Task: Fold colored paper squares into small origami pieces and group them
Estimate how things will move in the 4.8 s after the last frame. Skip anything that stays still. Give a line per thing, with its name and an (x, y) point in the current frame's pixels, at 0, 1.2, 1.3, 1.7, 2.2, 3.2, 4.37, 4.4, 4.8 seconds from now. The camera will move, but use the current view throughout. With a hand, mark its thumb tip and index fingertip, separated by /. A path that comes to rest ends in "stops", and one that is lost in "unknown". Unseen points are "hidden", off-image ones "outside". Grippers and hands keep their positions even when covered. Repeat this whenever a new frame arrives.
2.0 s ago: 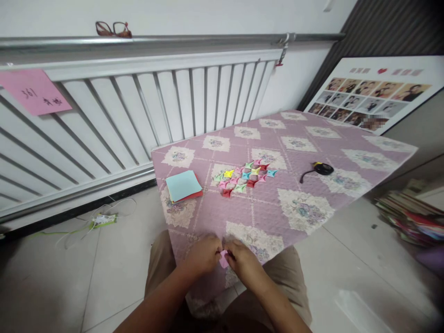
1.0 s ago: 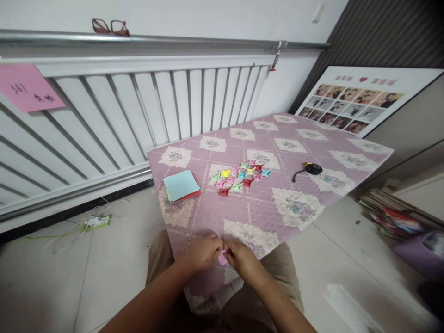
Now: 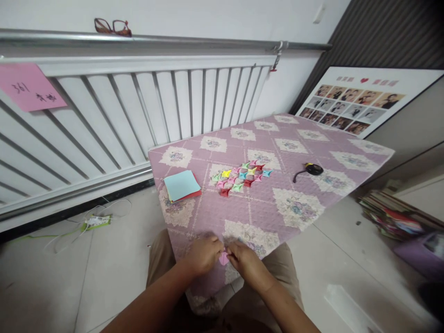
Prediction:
left hand: (220, 253)/(219, 256) (217, 261)/(216, 262) (218, 261)/(216, 262) (218, 261)/(218, 262) (218, 266)/(225, 256) (219, 275)/(222, 261) (217, 256)/(219, 257) (216, 256)/(219, 257) (215, 252)/(215, 258)
right hand: (231, 255)/(229, 258) (232, 260)/(225, 260) (232, 261)/(225, 261) (232, 263)/(224, 257) (233, 265)/(224, 255) (229, 272)/(224, 261) (228, 258)/(227, 260) (228, 258)/(227, 260) (223, 253)/(219, 256)

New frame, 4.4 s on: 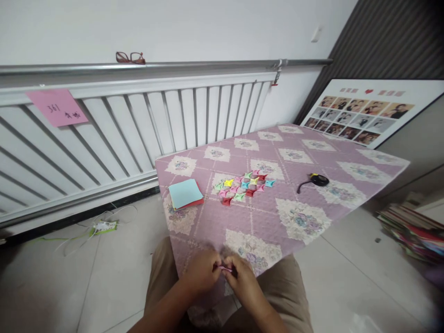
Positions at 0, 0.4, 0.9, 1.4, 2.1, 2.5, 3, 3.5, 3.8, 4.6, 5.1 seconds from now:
pink origami piece: (224, 268) (220, 266) stops
left hand: (216, 266)/(219, 267) (215, 261)/(214, 268) (214, 270)/(214, 274) (215, 269)/(216, 273) (215, 261)/(211, 271) (216, 261)/(211, 268) stops
right hand: (227, 268)/(226, 270) (222, 262)/(219, 266) (224, 269)/(220, 270) (220, 270)/(218, 270) (223, 267)/(224, 270) (222, 261)/(229, 271) (221, 261)/(227, 270) (218, 286)/(213, 263) (218, 292)/(214, 264) (224, 292)/(219, 266) (224, 287)/(221, 267)

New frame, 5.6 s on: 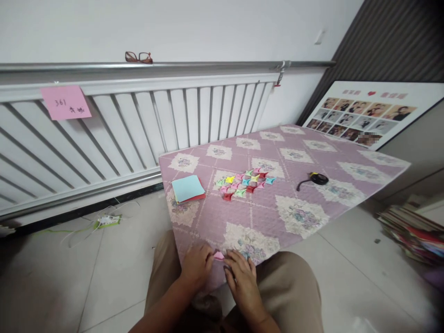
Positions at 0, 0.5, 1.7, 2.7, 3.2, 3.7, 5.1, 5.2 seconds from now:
pink origami piece: (219, 256) (219, 261) (221, 257) (224, 253) (221, 258) (219, 257) (227, 249) (227, 247)
left hand: (209, 256)/(212, 257) (214, 258)/(215, 260) (213, 253)/(216, 258) (211, 252)/(212, 255) (211, 259)/(215, 260) (212, 259)/(217, 253) (225, 250)/(222, 252) (225, 250)/(222, 253)
right hand: (228, 268)/(222, 261) (222, 260)/(220, 258) (225, 256)/(225, 264) (235, 254)/(235, 260) (229, 258)/(226, 256) (224, 257)/(219, 255) (231, 250)/(226, 244) (231, 249)/(226, 246)

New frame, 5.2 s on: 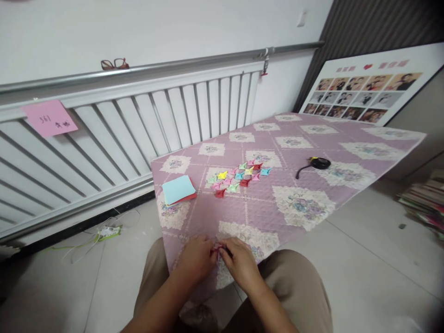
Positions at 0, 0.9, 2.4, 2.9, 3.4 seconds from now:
pink origami piece: (218, 248) (213, 252) (244, 209) (271, 197) (282, 183)
left hand: (215, 251)/(214, 254) (200, 256)/(205, 249) (235, 213)/(237, 216) (262, 201)/(263, 203) (275, 186)/(275, 188)
right hand: (221, 250)/(217, 247) (221, 249)/(218, 251) (263, 213)/(261, 208) (288, 205)/(286, 202) (292, 198)/(287, 196)

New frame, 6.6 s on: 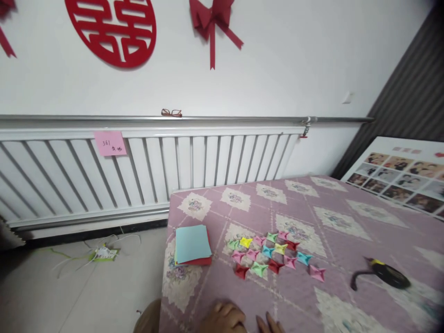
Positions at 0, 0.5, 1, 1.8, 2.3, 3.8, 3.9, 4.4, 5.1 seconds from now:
light blue paper sheet: (192, 243) (192, 243) (192, 241) (193, 245) hidden outside outside outside outside
left hand: outside (193, 260)/(196, 246) (192, 260)/(194, 250) (185, 255)/(187, 257) unknown

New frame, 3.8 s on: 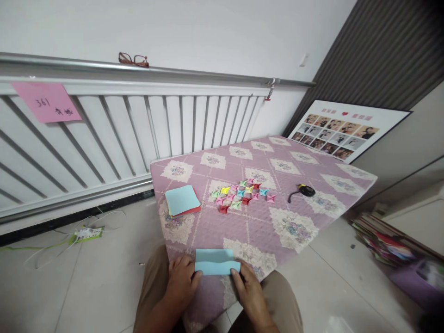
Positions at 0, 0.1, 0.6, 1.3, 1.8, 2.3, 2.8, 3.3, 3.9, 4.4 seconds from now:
left hand: (196, 271)/(197, 275) (197, 268)/(197, 274) (199, 263)/(195, 269) (199, 261)/(195, 265) (199, 261)/(195, 264) (200, 263)/(206, 251) (212, 278)/(220, 275) (198, 277)/(207, 274) (189, 278)/(197, 275) (192, 279)/(197, 274)
right hand: (232, 270)/(228, 267) (232, 268)/(230, 263) (231, 262)/(235, 250) (231, 261)/(233, 251) (231, 262)/(233, 252) (232, 263)/(232, 254) (233, 272)/(229, 260) (220, 293)/(215, 273) (237, 287)/(236, 269) (221, 279)/(224, 254)

